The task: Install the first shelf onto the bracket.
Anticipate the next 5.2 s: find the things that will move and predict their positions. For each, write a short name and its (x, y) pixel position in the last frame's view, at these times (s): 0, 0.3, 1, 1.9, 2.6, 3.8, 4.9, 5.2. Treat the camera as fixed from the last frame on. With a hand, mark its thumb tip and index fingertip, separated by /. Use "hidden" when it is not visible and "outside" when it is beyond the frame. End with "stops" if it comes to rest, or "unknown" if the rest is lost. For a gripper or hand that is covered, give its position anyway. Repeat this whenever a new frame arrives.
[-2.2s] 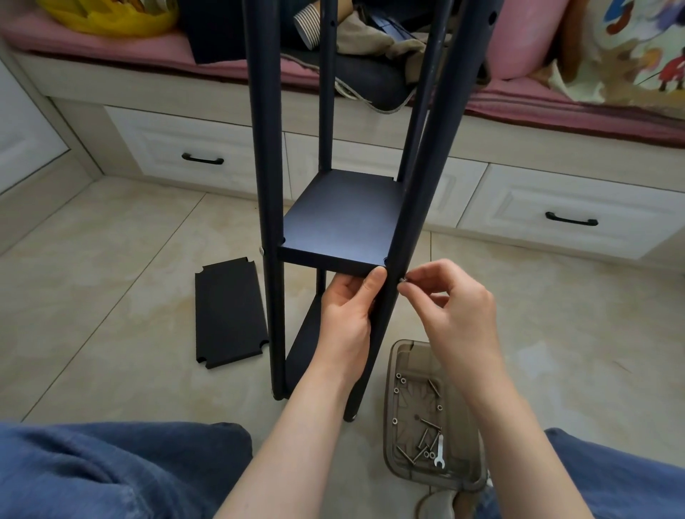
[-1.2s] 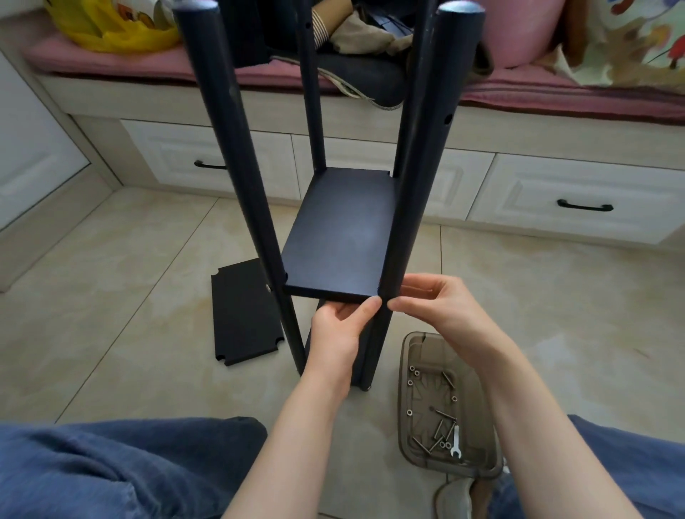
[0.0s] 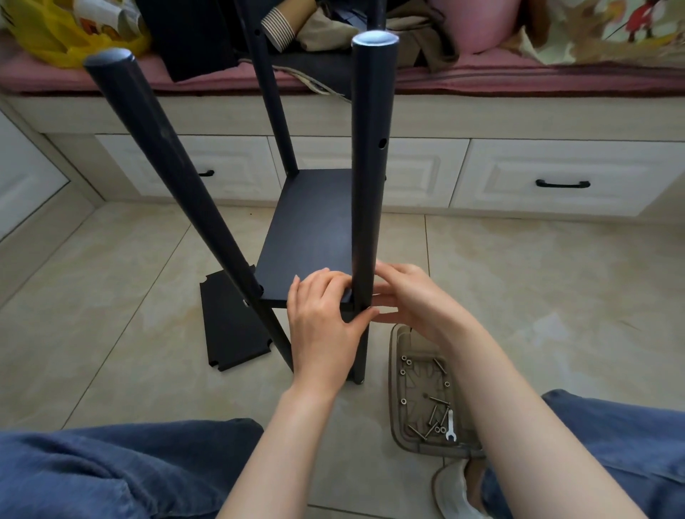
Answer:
black shelf rack with four poles: (319, 238) (318, 237) (323, 241) (326, 240) (323, 239) (248, 211) (240, 278) (241, 281)
left hand: (373, 310)/(354, 285) (374, 307)/(354, 267) (369, 305)/(352, 282) (370, 303)/(355, 285) (375, 302)/(357, 274) (267, 255)/(256, 221) (248, 330)/(236, 309) (252, 337)/(240, 317)
right hand: (366, 262)/(358, 274) (360, 270)/(352, 281) (415, 400)/(409, 395) (417, 401)/(413, 397) (401, 300)/(401, 309) (288, 258)/(288, 270) (275, 304)/(282, 312) (276, 308)/(282, 316)

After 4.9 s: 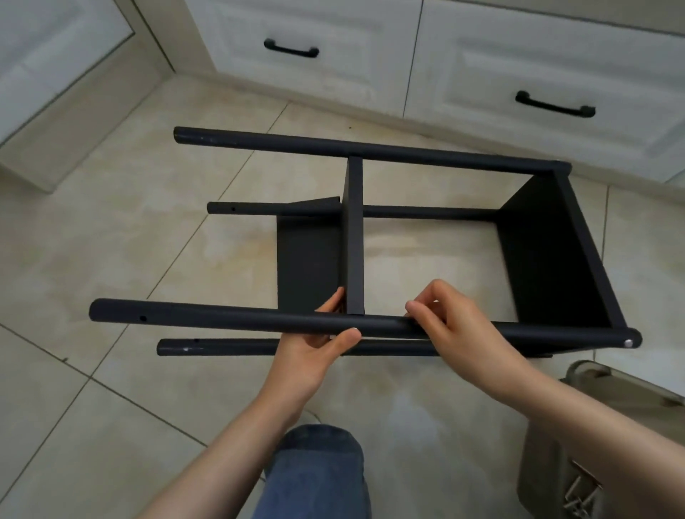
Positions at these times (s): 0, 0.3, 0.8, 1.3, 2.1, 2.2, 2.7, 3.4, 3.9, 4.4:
left hand: (361, 334)/(342, 288) (360, 341)/(341, 298) (360, 345)/(357, 353) (355, 344)/(358, 276) (363, 344)/(367, 289) stops
right hand: (407, 301)/(414, 316) (407, 308)/(412, 322) (405, 318)/(412, 332) (399, 319)/(410, 331) (367, 311)/(367, 319) (360, 311)/(359, 318) (354, 318)/(349, 321) (354, 325)/(351, 328) (353, 328)/(353, 334) (354, 330)/(348, 338)

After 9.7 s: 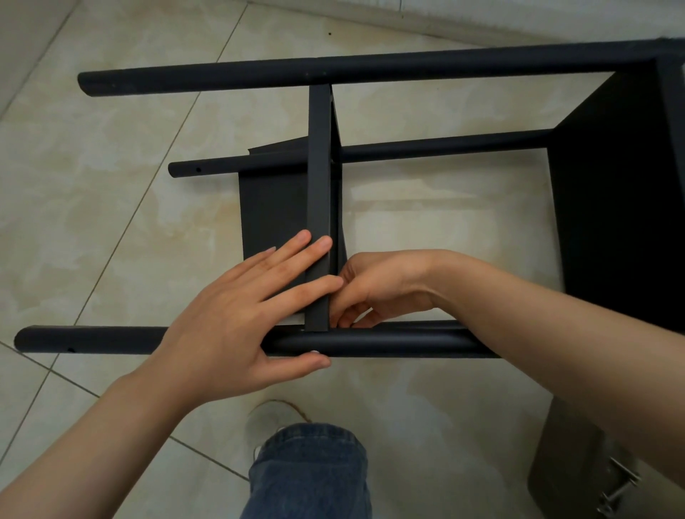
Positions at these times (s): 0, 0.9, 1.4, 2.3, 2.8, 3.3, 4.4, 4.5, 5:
black shelf rack with four poles: (323, 207) (323, 206) (322, 209) (317, 223) (322, 208) outside hidden hidden hidden
left hand: (331, 351)/(339, 271) (331, 351)/(339, 271) (321, 348)/(312, 303) (220, 325)/(228, 318) (198, 296)/(208, 276) unknown
right hand: (325, 325)/(322, 332) (322, 321)/(311, 329) (333, 324)/(327, 331) (389, 338)/(343, 319) (438, 300)/(377, 288) (518, 245)/(458, 166) unknown

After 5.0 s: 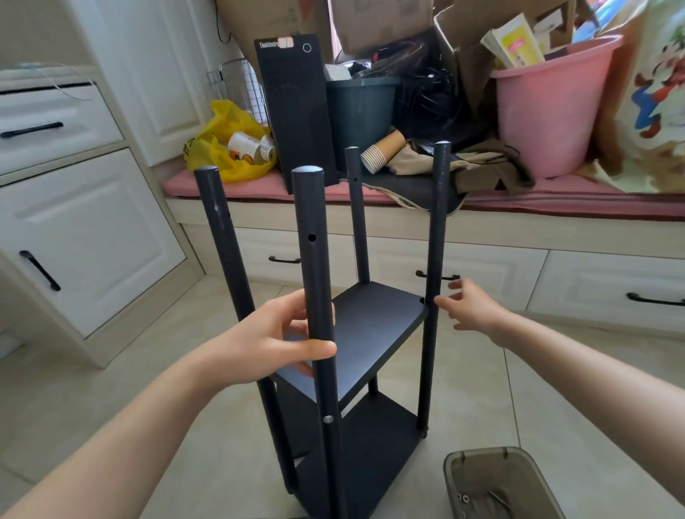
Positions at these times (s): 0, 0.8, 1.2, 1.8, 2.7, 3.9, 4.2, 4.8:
black shelf rack with four poles: (359, 340) (398, 336) (428, 326) (386, 323) (465, 338) (460, 352) (462, 356) (453, 350)
left hand: (337, 349)/(335, 328) (327, 317)/(323, 300) (346, 299)/(349, 282) (303, 269)/(303, 251) (376, 284)/(378, 263) (346, 313)/(340, 337) (343, 314)/(337, 335) (519, 391)/(520, 395)
right hand: (434, 297)/(449, 287) (484, 305)/(489, 286) (523, 308)/(531, 291) (481, 313)/(491, 297) (572, 345)/(588, 324) (574, 360)/(567, 333) (580, 362)/(569, 353) (565, 352)/(565, 345)

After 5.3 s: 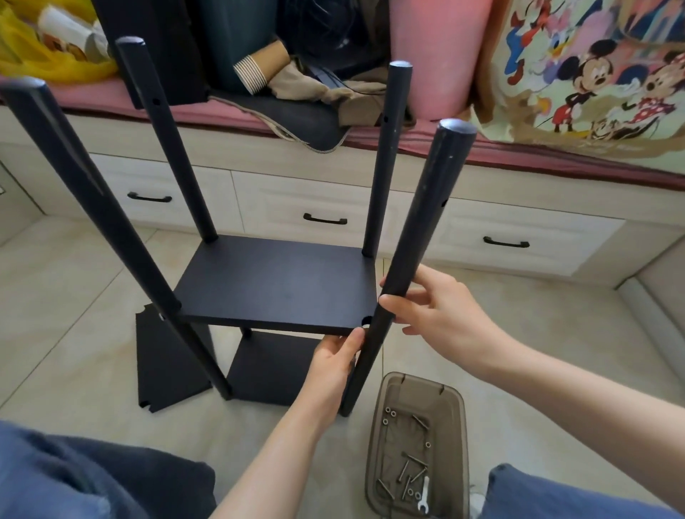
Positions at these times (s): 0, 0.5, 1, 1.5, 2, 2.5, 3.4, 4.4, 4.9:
black shelf rack with four poles: (284, 285) (270, 292) (268, 294) (268, 296) (268, 289) (269, 291) stops
translucent brown plastic box: (418, 449) (418, 449) (418, 449) (418, 449) (418, 449) (418, 449) (397, 429) stops
left hand: (364, 326)/(368, 323) (346, 342)/(352, 336) (342, 341)/(352, 344) (353, 352)/(350, 343) (353, 350)/(349, 340) (356, 351)/(348, 337) (358, 357)/(350, 342) (357, 358)/(350, 342) (336, 344)/(352, 353)
right hand: (379, 293)/(379, 284) (352, 302)/(350, 289) (348, 297)/(349, 289) (347, 305)/(353, 296) (389, 344)/(392, 349) (366, 428)/(385, 425) (381, 464)/(379, 457) (369, 443)/(369, 442) (376, 386)/(378, 383)

